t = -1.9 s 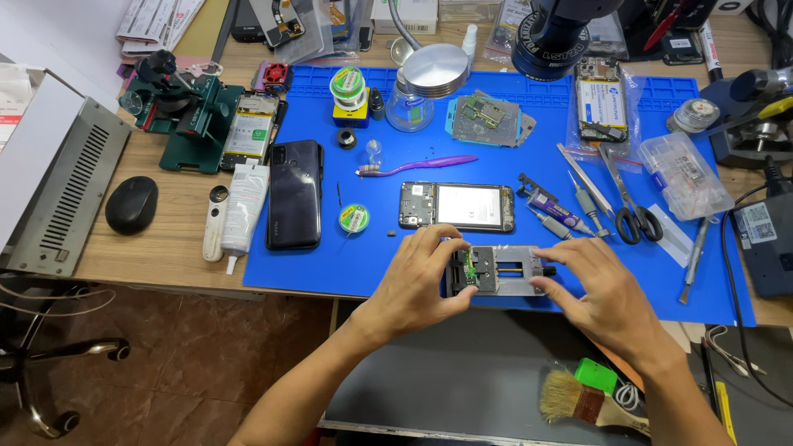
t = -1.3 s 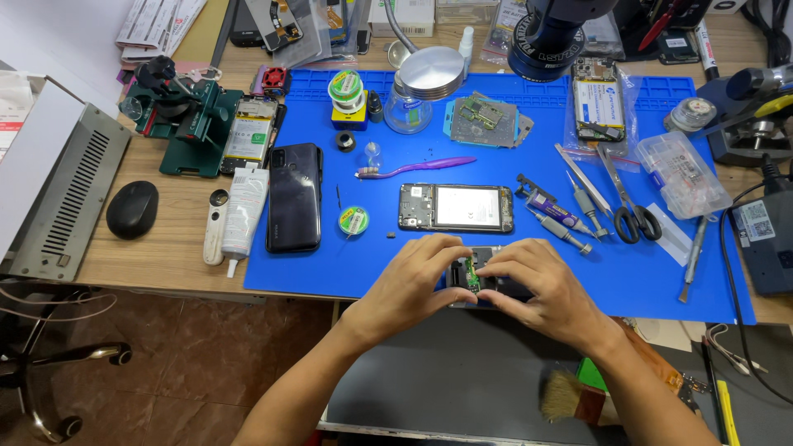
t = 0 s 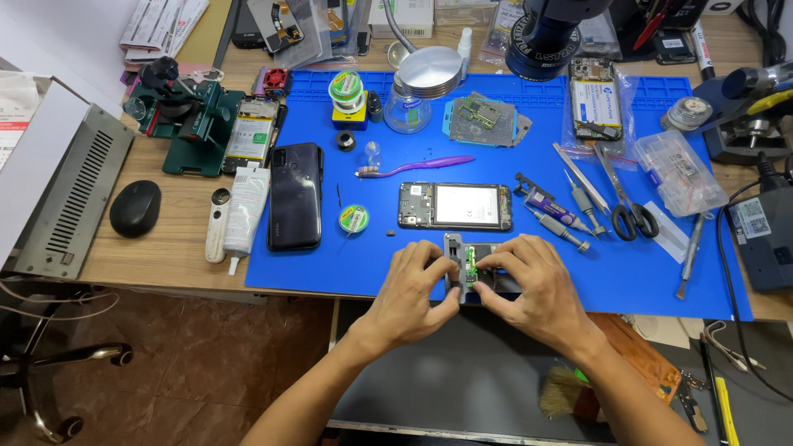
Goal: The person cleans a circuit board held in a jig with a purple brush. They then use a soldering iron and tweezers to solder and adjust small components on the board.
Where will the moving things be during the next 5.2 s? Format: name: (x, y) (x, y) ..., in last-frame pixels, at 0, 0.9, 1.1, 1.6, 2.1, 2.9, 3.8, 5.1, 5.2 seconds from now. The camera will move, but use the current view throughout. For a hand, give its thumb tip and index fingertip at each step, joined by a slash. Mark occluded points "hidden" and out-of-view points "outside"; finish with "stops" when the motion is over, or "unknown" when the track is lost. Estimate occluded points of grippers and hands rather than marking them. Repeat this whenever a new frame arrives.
left hand: (459, 292)/(451, 280) (456, 301)/(451, 259) (459, 296)/(472, 233) (458, 289)/(476, 233) (453, 288)/(472, 227) (454, 289)/(474, 228) (465, 287)/(469, 239) (466, 287)/(457, 270) (466, 287)/(458, 269)
right hand: (474, 282)/(484, 267) (471, 286)/(480, 272) (471, 287)/(480, 270) (492, 279)/(502, 258) (549, 269)/(546, 261) (548, 274)/(552, 262) (550, 280)/(550, 268) (548, 285)/(549, 264) (547, 285)/(548, 261)

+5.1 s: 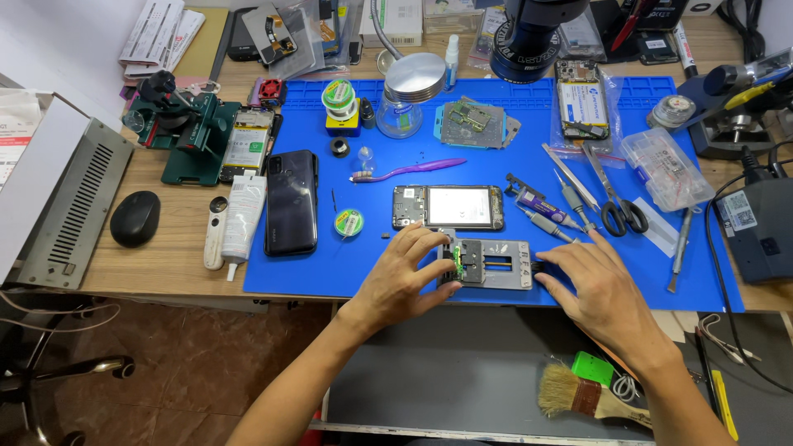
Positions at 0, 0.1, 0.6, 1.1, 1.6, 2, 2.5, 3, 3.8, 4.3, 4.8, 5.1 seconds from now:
solder wire spool with green label: (338, 97) (338, 97) (338, 97) (338, 97) (338, 97) (338, 97) (338, 97) (338, 97) (340, 100) (359, 173) (447, 261) (443, 242)
left hand: (459, 285)/(450, 268) (459, 284)/(450, 267) (458, 284)/(456, 242) (458, 285)/(455, 226) (457, 283)/(455, 226) (457, 284)/(454, 227) (459, 298)/(453, 230) (371, 138)/(353, 100) (345, 116)/(343, 75) (338, 182)/(360, 153) (453, 289)/(433, 247) (450, 264)/(451, 232)
right hand: (540, 281)/(540, 260) (539, 281)/(539, 257) (539, 272)/(537, 258) (538, 271)/(538, 260) (538, 271)/(539, 258) (540, 272)/(540, 260) (529, 292)/(535, 243) (513, 292)/(522, 232) (538, 286)/(543, 240) (490, 269)/(487, 235) (458, 266)/(436, 230) (468, 246)/(461, 231)

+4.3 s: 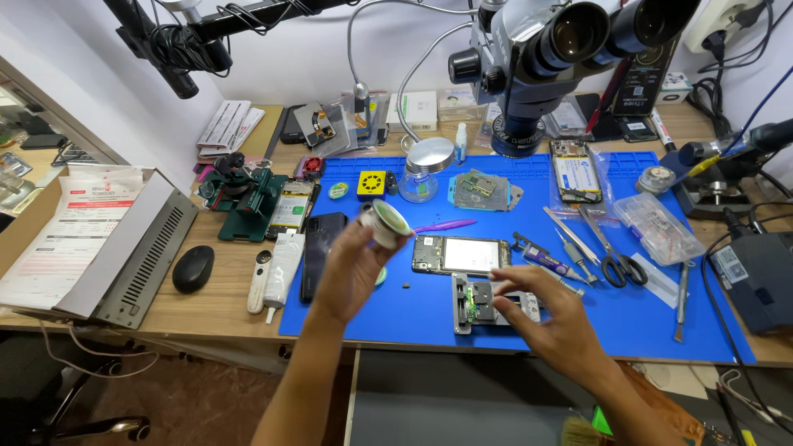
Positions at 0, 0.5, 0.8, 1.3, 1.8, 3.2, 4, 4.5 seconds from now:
solder wire spool with green label: (387, 224) (458, 296) (456, 281) (462, 277) (446, 300) (423, 314) (416, 310) (411, 312)
left hand: (371, 230)/(388, 210) (464, 322)/(446, 281) (462, 301)/(461, 271) (480, 296)/(457, 264) (463, 322)/(429, 278) (446, 301)/(448, 303) (434, 296)/(436, 299) (433, 298)/(432, 301)
right hand: (495, 304)/(492, 275) (468, 299)/(449, 271) (476, 285)/(470, 273) (482, 281)/(480, 281) (458, 297)/(456, 289) (524, 292)/(524, 297) outside (528, 257)/(537, 245)

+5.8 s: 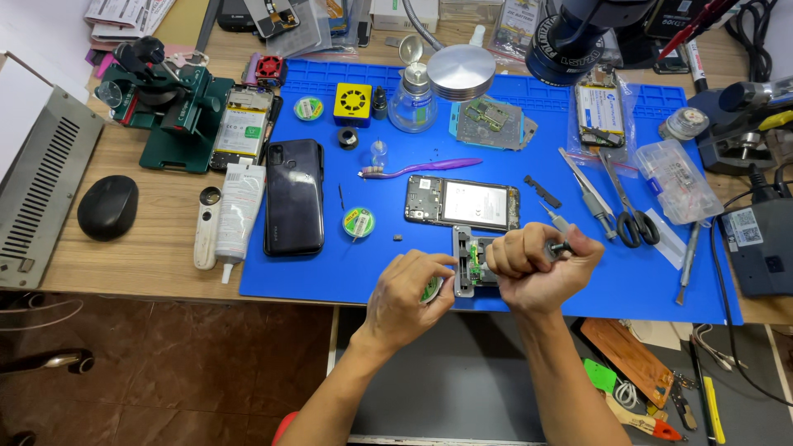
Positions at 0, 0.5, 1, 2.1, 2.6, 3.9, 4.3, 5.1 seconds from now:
flux syringe with purple label: (551, 250) (548, 248) (545, 247) (547, 248) (558, 243) (543, 224) stops
right hand: (576, 228)/(548, 265) (564, 226)/(540, 261) (561, 225)/(537, 262) (561, 226)/(539, 263) (577, 218)/(551, 257) (554, 198)/(538, 239) stops

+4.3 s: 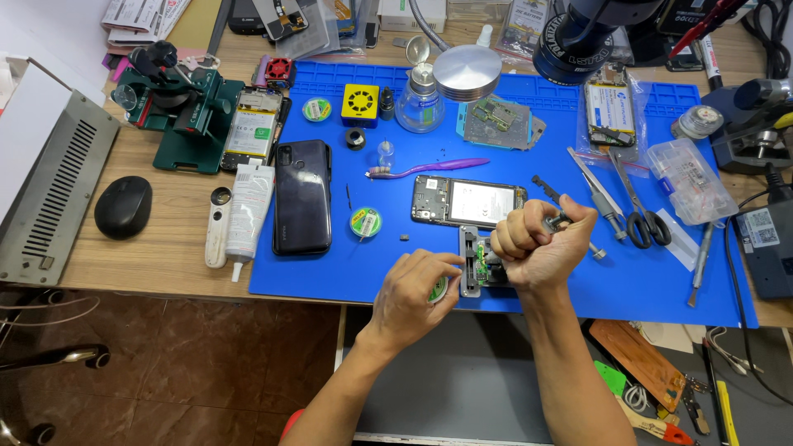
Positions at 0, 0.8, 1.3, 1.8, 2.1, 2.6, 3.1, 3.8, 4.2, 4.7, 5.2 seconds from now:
solder wire spool with green label: (437, 289) (438, 288) (442, 298) (432, 281) (445, 288) (447, 284) (449, 294) stops
flux syringe with purple label: (553, 224) (553, 224) (618, 252) (555, 213) (571, 205) stops
soldering iron with green grip: hidden hidden hidden hidden outside outside outside (546, 304) (543, 305) stops
left hand: (457, 276)/(458, 276) (458, 277)/(459, 276) (465, 285)/(466, 287) (455, 265)/(458, 265) (469, 272)/(472, 272) (471, 274)/(473, 270) (474, 285)/(475, 283) (465, 276)/(468, 277) stops
right hand: (564, 198)/(548, 240) (566, 198)/(548, 239) (642, 239)/(607, 267) (549, 220)/(571, 202) outside outside outside (526, 305)/(525, 287) (524, 310)/(520, 289) stops

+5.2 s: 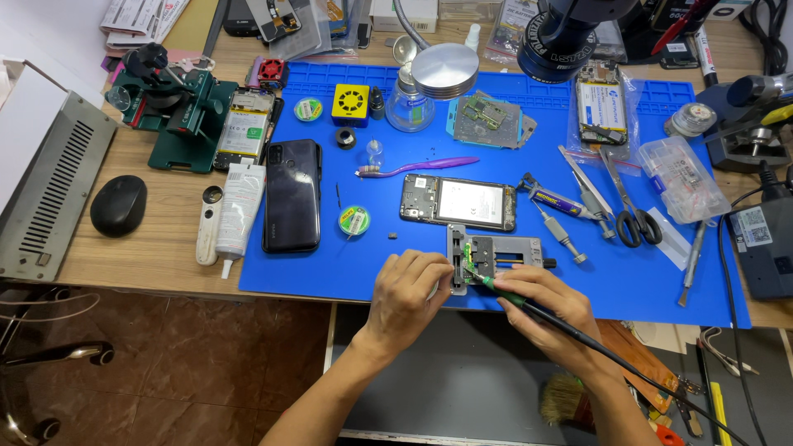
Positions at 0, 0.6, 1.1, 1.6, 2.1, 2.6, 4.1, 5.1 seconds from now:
solder wire spool with green label: (434, 289) (434, 289) (434, 289) (435, 287) (434, 288) (435, 287) (403, 261) (403, 261)
soldering iron with green grip: (511, 295) (510, 295) (510, 295) (511, 295) (511, 295) (511, 295) (623, 271) (719, 267)
left hand: (444, 268)/(447, 274) (445, 268)/(447, 274) (444, 267)/(448, 273) (445, 267)/(448, 273) (446, 268)/(449, 272) (448, 267)/(450, 270) (389, 210)/(393, 199) (573, 169)/(589, 171)
right hand: (501, 304)/(494, 282) (501, 304)/(495, 282) (501, 304)/(493, 282) (500, 304)/(494, 280) (502, 304)/(495, 281) (501, 304)/(494, 280) (604, 274)/(619, 257) (695, 275)/(695, 258)

